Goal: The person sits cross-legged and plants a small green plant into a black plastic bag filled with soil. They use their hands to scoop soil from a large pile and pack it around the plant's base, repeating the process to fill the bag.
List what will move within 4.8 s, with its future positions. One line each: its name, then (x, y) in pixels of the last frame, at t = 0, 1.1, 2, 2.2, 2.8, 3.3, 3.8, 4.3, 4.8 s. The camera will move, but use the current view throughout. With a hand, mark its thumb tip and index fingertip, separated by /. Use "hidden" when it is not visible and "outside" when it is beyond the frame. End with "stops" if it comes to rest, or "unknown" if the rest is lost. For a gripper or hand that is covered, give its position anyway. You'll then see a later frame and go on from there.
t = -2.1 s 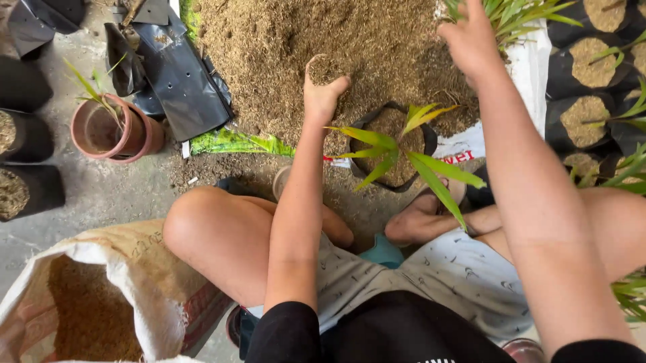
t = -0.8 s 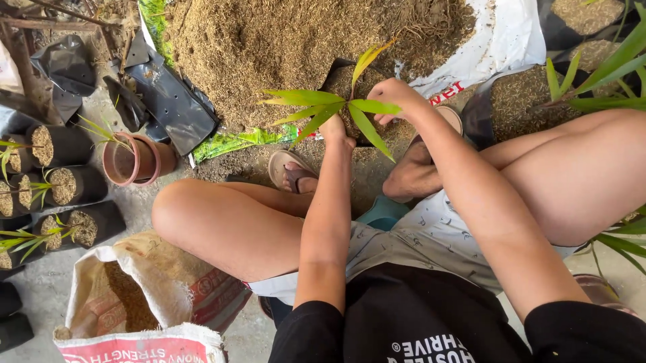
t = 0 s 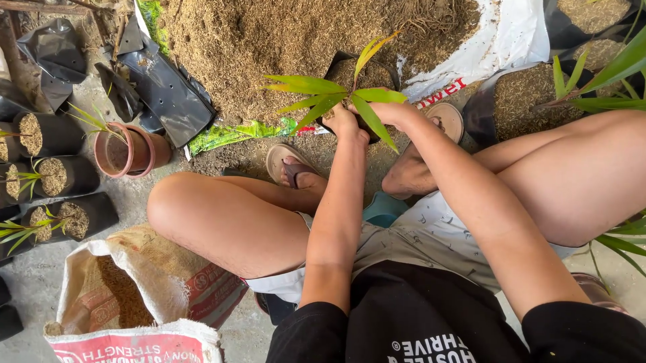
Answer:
left hand: (335, 101)/(328, 115) (344, 81)/(339, 80) (344, 92)/(348, 55) (348, 104)/(346, 77) (351, 123)/(349, 109) (350, 132)/(352, 120) (357, 102)/(359, 83) (361, 96)/(365, 74) (366, 133)/(360, 106)
right hand: (352, 101)/(355, 109) (359, 92)/(368, 81) (368, 85)/(360, 68) (362, 99)/(353, 84) (387, 114)/(379, 103) (379, 124)/(373, 115) (383, 103)/(380, 97) (379, 99)/(371, 85) (375, 124)/(372, 107)

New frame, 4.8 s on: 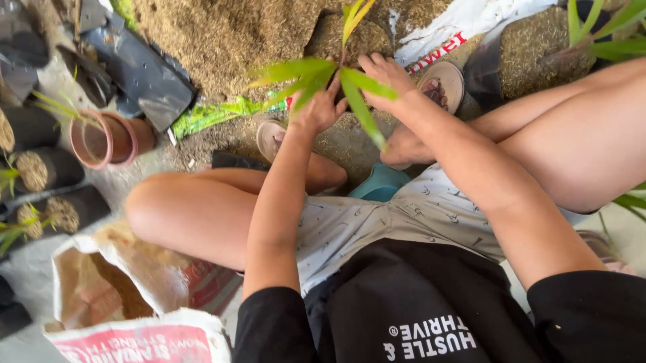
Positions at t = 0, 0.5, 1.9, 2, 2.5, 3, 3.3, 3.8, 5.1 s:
left hand: (351, 97)/(343, 67) (349, 111)/(333, 95) (262, 7)/outside (265, 9)/outside outside outside (235, 32)/(215, 33) (309, 61)/(305, 58) (334, 81)/(347, 92)
right hand: (361, 86)/(356, 67) (363, 93)/(368, 99) (397, 2)/outside (393, 4)/(390, 2) outside (393, 7)/(386, 9) (368, 61)/(366, 56) (351, 68)/(349, 61) (348, 72)/(352, 71)

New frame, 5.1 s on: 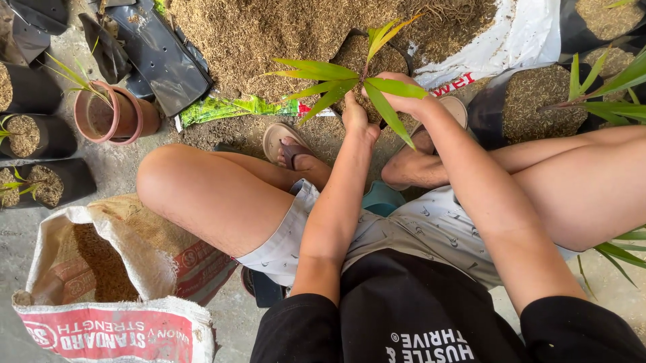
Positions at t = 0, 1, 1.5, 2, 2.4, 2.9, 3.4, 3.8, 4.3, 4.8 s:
left hand: (348, 94)/(357, 107) (355, 88)/(365, 82) (361, 92)/(354, 91) (348, 69)/(346, 63) (349, 86)/(347, 62) (355, 118)/(357, 94) (351, 110)/(346, 97) (348, 114)/(340, 101) (351, 95)/(345, 96) (353, 93)/(350, 98)
right hand: (365, 86)/(368, 86) (359, 91)/(365, 87) (376, 73)/(389, 56) (377, 59)/(379, 48) (392, 94)/(364, 62) (382, 102)/(373, 84) (387, 98)/(380, 93) (392, 108)/(377, 94) (384, 113)/(374, 90) (386, 112)/(376, 90)

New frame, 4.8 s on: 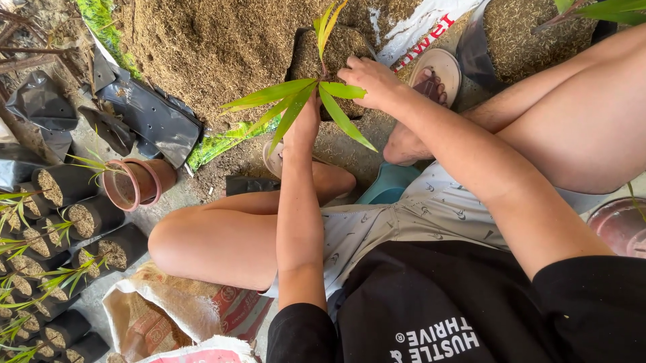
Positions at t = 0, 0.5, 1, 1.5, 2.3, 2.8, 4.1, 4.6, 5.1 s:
left hand: (318, 94)/(316, 100) (326, 98)/(327, 87) (328, 103)/(332, 101) (324, 110)/(331, 110) (318, 97)/(320, 68) (322, 73)/(320, 42) (314, 104)/(315, 94) (322, 108)/(322, 100) (311, 106)/(321, 97)
right hand: (360, 98)/(342, 79) (341, 96)/(341, 78) (350, 86)/(347, 85) (357, 66)/(346, 68) (363, 69)/(335, 53) (350, 56)/(325, 42) (364, 85)/(349, 72) (359, 102)/(341, 100) (363, 90)/(350, 79)

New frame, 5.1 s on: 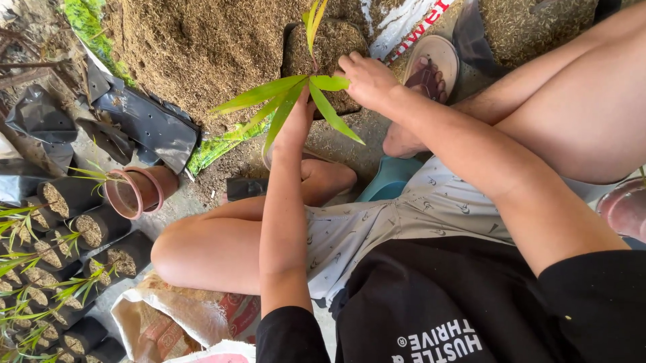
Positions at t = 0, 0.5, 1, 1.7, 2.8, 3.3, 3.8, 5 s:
left hand: (302, 105)/(312, 95) (304, 94)/(310, 78) (316, 70)/(310, 44) (332, 115)/(328, 103) (326, 59)/(323, 29) (311, 89)/(313, 66) (322, 120)/(310, 127) (270, 98)/(274, 120)
right hand: (352, 86)/(339, 76) (350, 67)/(325, 47) (338, 59)/(310, 41) (339, 90)/(335, 83) (344, 52)/(323, 39) (342, 73)/(340, 71) (359, 100)/(346, 100) (354, 35)/(342, 29)

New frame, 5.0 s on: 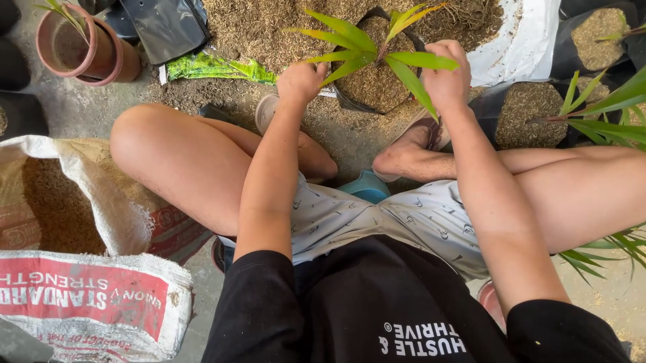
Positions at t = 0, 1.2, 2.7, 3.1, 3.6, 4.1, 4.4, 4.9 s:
black plastic grow bag with green seedling: (380, 63) outside (383, 63) (383, 56) (379, 36) (383, 53) (383, 62) (383, 69)
left hand: (323, 63)/(313, 84) outside (337, 72)/(330, 83) (346, 59)/(324, 74) (346, 13)/(333, 20) (341, 28)/(334, 32) (347, 56)/(347, 64) (347, 61)/(349, 59)
right hand: (429, 62)/(424, 51) outside (429, 21)/(430, 31) outside outside outside (426, 34)/(424, 26) (400, 47)/(404, 41)

